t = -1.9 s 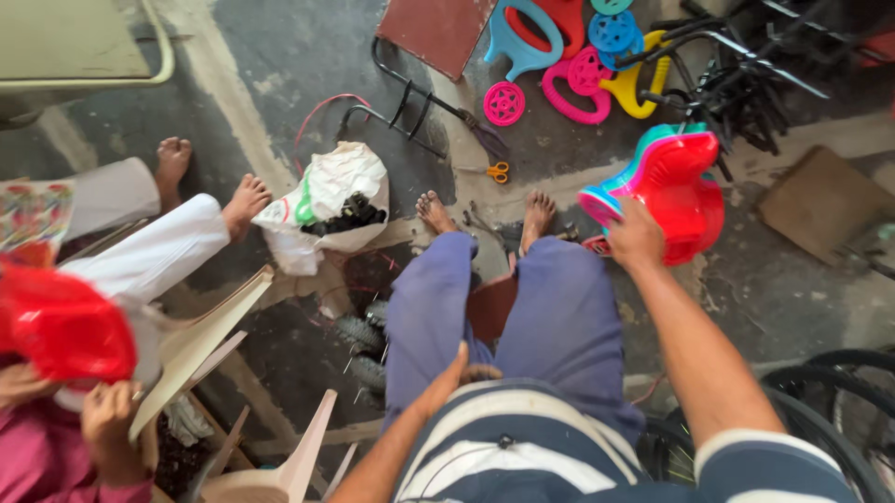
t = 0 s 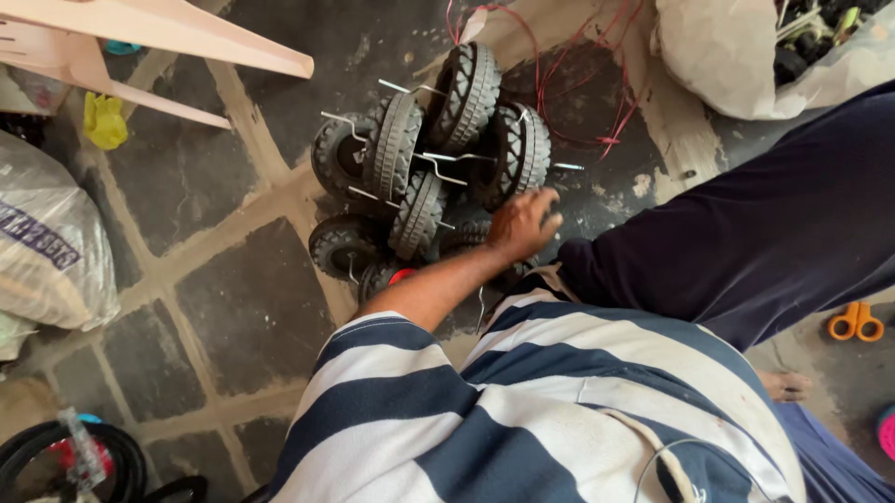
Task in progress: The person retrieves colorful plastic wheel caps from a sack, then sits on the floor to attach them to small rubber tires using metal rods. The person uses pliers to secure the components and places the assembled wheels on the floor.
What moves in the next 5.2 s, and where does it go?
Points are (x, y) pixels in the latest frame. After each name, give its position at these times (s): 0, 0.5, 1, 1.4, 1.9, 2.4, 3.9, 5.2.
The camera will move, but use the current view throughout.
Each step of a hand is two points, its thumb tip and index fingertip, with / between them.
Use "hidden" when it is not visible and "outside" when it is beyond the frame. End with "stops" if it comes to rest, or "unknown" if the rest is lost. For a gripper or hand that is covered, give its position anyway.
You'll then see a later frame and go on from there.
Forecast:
black tire with metal crank rod: (517, 151) (524, 145) (650, 18) outside outside outside outside outside
left hand: (557, 218)/(551, 198) (544, 181)/(496, 144) (585, 5)/outside outside outside outside outside outside

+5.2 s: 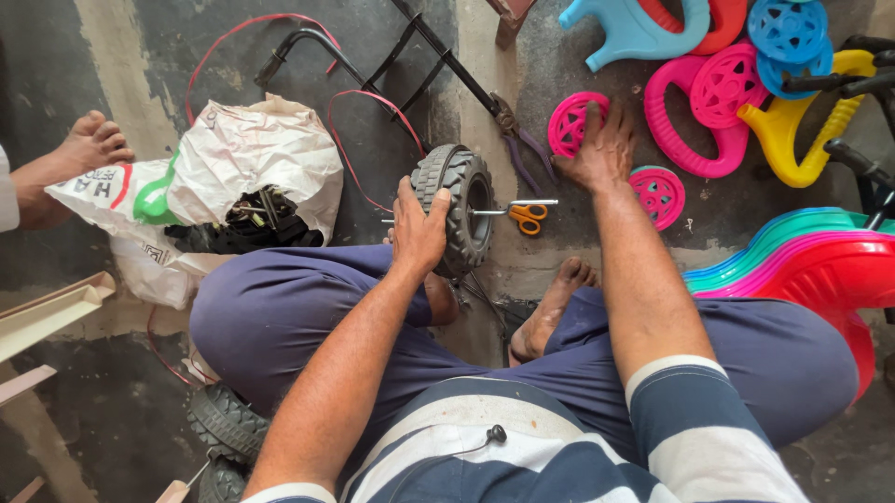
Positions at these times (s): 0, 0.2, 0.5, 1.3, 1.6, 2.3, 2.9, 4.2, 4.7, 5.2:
black tire with metal crank rod: (454, 207) (453, 203) (463, 214) (473, 215) (473, 213) (470, 220) (493, 228) (514, 217) (502, 221) (523, 225)
pink plastic wheel cap: (579, 126) (585, 120) (650, 128) (637, 221) (635, 213) (614, 207) (554, 233) (555, 245) (557, 250) (565, 264)
left hand: (443, 192)/(403, 176) (464, 191)/(401, 170) (487, 211)/(415, 164) (494, 224)/(411, 161) (496, 221)/(414, 159) (493, 223)/(409, 166) (506, 229)/(434, 168) (540, 256)/(472, 166) (526, 251)/(463, 163) (528, 262)/(484, 162)
right hand: (558, 161)/(592, 103) (559, 148)/(599, 104) (724, 126)/(643, 97) (701, 242)/(636, 185) (685, 229)/(630, 187) (576, 249)/(615, 180) (549, 263)/(551, 219) (530, 287)/(584, 186) (538, 285)/(575, 202) (592, 236)/(560, 218)

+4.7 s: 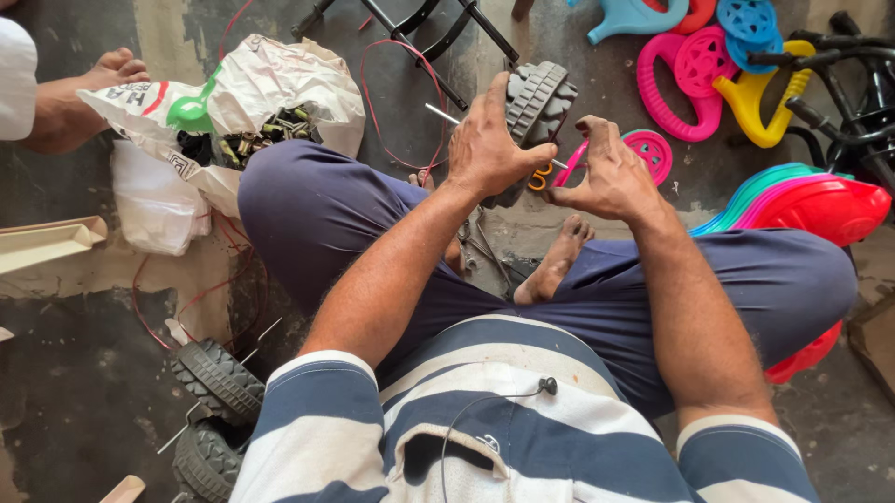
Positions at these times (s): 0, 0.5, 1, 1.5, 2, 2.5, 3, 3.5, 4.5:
black tire with metal crank rod: (529, 123) (549, 119) (523, 108) (535, 118) (549, 100) (562, 118) (561, 92) (564, 103) (543, 156)
pink plastic wheel cap: (572, 162) (577, 179) (575, 143) (595, 131) (612, 117) (626, 117) (631, 112) (634, 108) (741, 81)
left hand: (549, 151)/(498, 69) (552, 155)/(520, 60) (538, 125)/(480, 52) (530, 107)/(498, 61) (543, 115)/(500, 51) (551, 138)/(513, 85) (555, 147)/(501, 79) (555, 146)/(515, 91) (534, 143)/(486, 106)
right hand: (553, 198)/(587, 120) (605, 143)/(570, 146) (594, 142)/(597, 112) (623, 133)/(623, 102) (638, 130)/(648, 101) (631, 139)/(649, 96) (633, 134)/(650, 93) (635, 132)/(655, 90) (742, 113)/(764, 71)

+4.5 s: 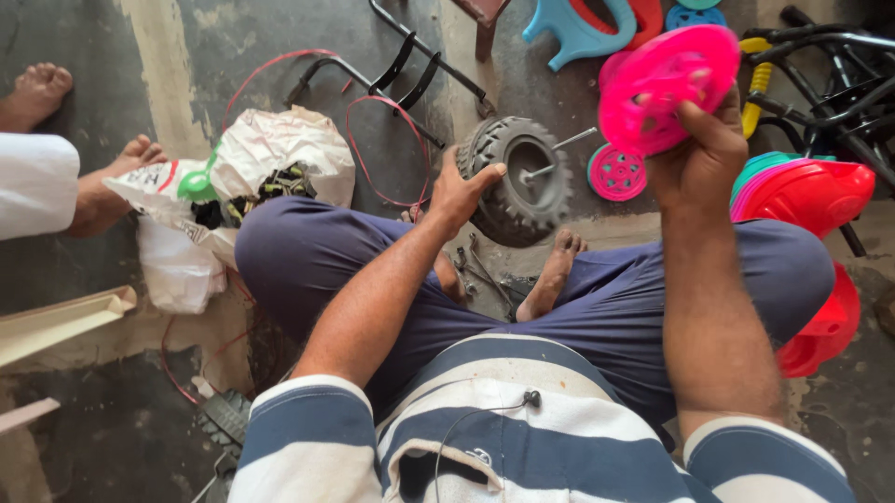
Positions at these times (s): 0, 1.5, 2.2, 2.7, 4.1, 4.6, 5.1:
black tire with metal crank rod: (515, 179) hidden hidden (476, 202) stops
pink plastic wheel cap: (667, 88) (603, 169) stops
small black plastic bushing: hidden hidden hidden hidden (394, 134) (453, 96) (438, 107)
left hand: (500, 169)/(455, 142) (227, 205)/(208, 224) (249, 172)/(241, 176) (274, 168)/(272, 169) (423, 133)/(423, 116) (448, 99)/(454, 84) (428, 89)/(450, 97)
right hand: (677, 116)/(691, 74) (545, 210)/(554, 189) (540, 220)/(546, 201) (541, 220)/(548, 201) (534, 186)/(550, 156) (516, 164)/(531, 142) (520, 165)/(532, 145)

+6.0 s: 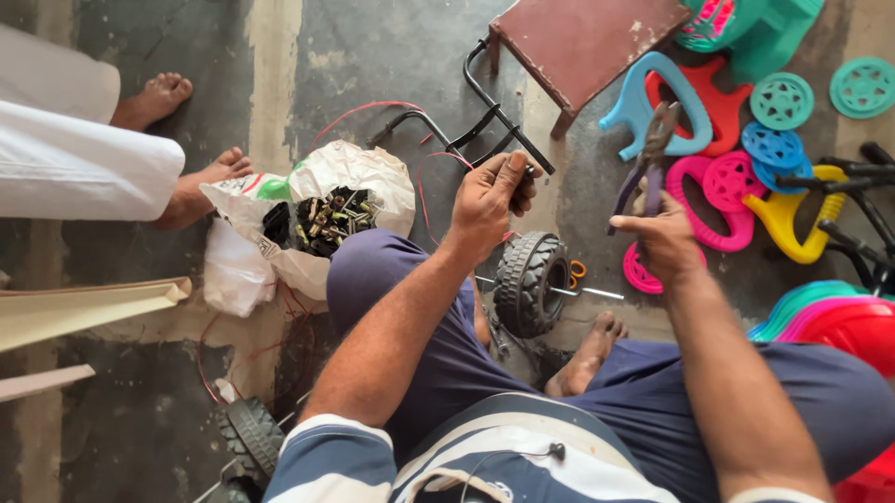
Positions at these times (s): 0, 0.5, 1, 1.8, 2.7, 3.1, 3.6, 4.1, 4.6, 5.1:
black tire with metal crank rod: (531, 284) (531, 284) (531, 284) (531, 284) (531, 284) (531, 284) (541, 288) (540, 284) (538, 283) (551, 257)
purple-handled pliers: (647, 163) (603, 264) (587, 275) (617, 267) (608, 239) stops
small black plastic bushing: (529, 170) (535, 193) (533, 208) (514, 198) (549, 215) (598, 244) (646, 288) (621, 292) (596, 288) hidden
left hand: (518, 156)/(538, 176) (534, 179)/(533, 204) (538, 196)/(529, 216) (493, 188)/(525, 194) (573, 219)/(562, 218) (600, 238)/(581, 240) (533, 298)/(542, 263) (515, 319)/(530, 260) (516, 314)/(530, 264) (361, 266)/(349, 245)
right hand: (624, 222)/(636, 210) (620, 288)/(636, 263) (623, 287)/(630, 274) (617, 295)/(604, 312) (612, 273)/(618, 252) (586, 260)/(585, 231) (633, 295)/(635, 282) (604, 301)/(612, 291) (591, 308)/(593, 281) (602, 298)/(612, 266)

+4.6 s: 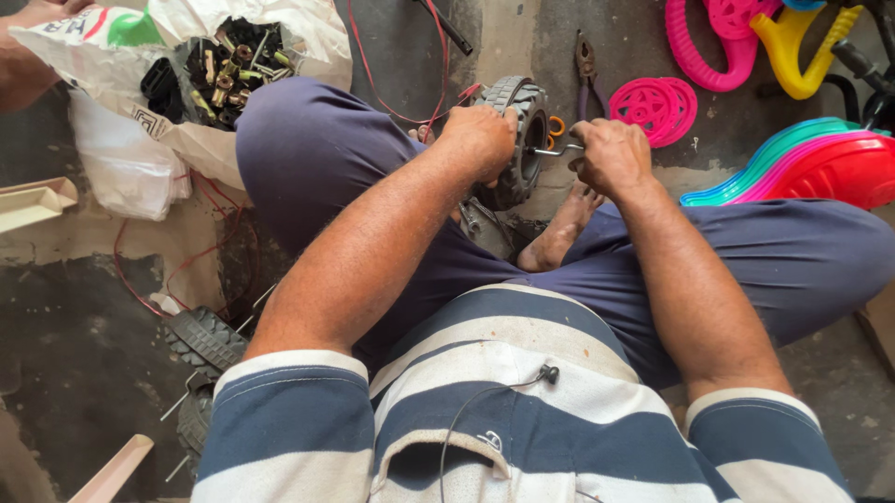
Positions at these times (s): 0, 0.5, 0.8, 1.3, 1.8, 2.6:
black tire with metal crank rod: (512, 142) (527, 108) stops
left hand: (488, 181)/(503, 118) (275, 114)/(247, 80) (223, 129)/(218, 124) outside (273, 13)/(259, 1) (265, 28)/(242, 8)
right hand: (570, 167)/(574, 134) (583, 155)/(595, 114) (615, 149)/(631, 118) (626, 154)/(644, 126) (616, 153)/(632, 130) (612, 149)/(628, 127)

